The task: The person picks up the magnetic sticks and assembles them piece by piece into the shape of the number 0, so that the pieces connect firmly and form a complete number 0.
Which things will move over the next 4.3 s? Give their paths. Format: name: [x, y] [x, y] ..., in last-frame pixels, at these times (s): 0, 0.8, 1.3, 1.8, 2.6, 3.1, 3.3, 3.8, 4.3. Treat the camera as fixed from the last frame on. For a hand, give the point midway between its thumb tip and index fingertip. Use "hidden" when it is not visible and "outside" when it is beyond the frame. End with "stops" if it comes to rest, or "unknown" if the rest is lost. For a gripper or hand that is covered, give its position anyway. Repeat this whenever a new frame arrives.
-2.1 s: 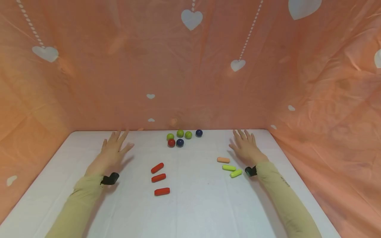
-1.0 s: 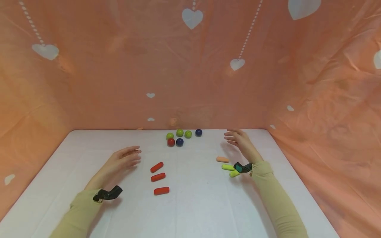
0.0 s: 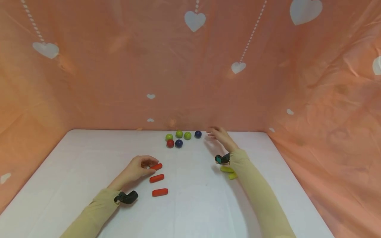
red magnetic stick: [155, 167] [155, 168] [156, 168] [155, 164] [176, 163] [182, 165] [184, 164] [185, 164] [185, 159]
dark blue ball: [198, 134] [198, 134] [198, 136] [200, 138] [200, 155] [196, 163] [195, 163] [195, 162] [196, 158]
left hand: [155, 167] [154, 168] [154, 169] [154, 166] [174, 163] [181, 164] [182, 164] [181, 164] [176, 158]
right hand: [206, 128] [194, 133] [194, 136] [196, 137] [196, 155] [193, 163] [191, 163] [192, 163] [193, 158]

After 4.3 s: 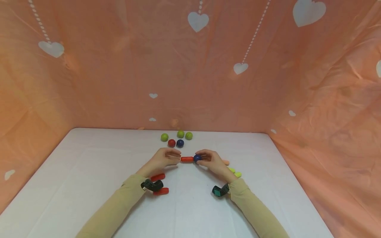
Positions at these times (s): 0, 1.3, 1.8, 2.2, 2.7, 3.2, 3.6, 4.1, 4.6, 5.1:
lime green ball: [164, 138] [166, 137] [161, 140] [156, 144] [167, 155] [175, 156] stops
left hand: [178, 158] [164, 136] [162, 139] [155, 143] [165, 154] [174, 155] [176, 155] [173, 155] [166, 155] [156, 172]

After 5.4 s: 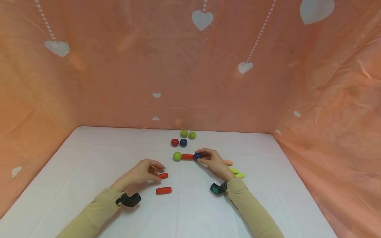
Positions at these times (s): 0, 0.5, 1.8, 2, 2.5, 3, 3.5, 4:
red magnetic stick: [161, 176] [163, 172] [177, 167] stops
left hand: [161, 176] [163, 173] [175, 165] [175, 165] [174, 164] [170, 164] [165, 143] [173, 141]

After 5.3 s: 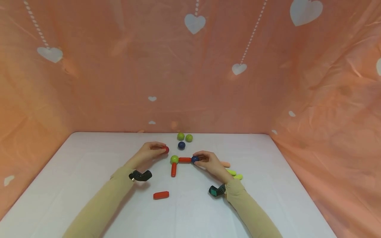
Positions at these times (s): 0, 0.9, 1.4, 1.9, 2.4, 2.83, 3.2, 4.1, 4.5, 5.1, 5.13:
red ball: [166, 149] [167, 173] [168, 175] [168, 176] [169, 177] stops
left hand: [164, 149] [165, 173] [167, 175] [167, 176] [168, 176] [168, 177] [169, 177] [171, 176] stops
right hand: [191, 160] [193, 159] [181, 153] [171, 158] [170, 158] [170, 158] [170, 158] [178, 154] [190, 155] stops

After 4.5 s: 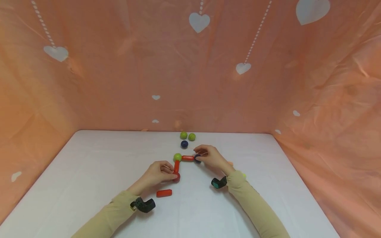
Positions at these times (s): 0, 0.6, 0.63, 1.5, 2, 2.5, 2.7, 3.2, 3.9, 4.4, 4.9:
red magnetic stick: [164, 193] [164, 193] [164, 193] [164, 193] [166, 192] [170, 193] [172, 191] [174, 187] stops
left hand: [173, 174] [171, 173] [171, 173] [165, 184] [168, 194] [171, 191] [172, 189] [172, 185] stops

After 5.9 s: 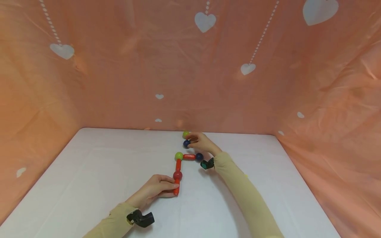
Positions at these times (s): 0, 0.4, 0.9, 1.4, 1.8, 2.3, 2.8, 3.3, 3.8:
dark blue ball: [187, 143] [187, 145] [191, 143] [194, 162] [191, 191] [185, 196] [182, 196] stops
right hand: [184, 142] [182, 144] [187, 142] [192, 162] [188, 188] [183, 193] [180, 193] [181, 195] [185, 194]

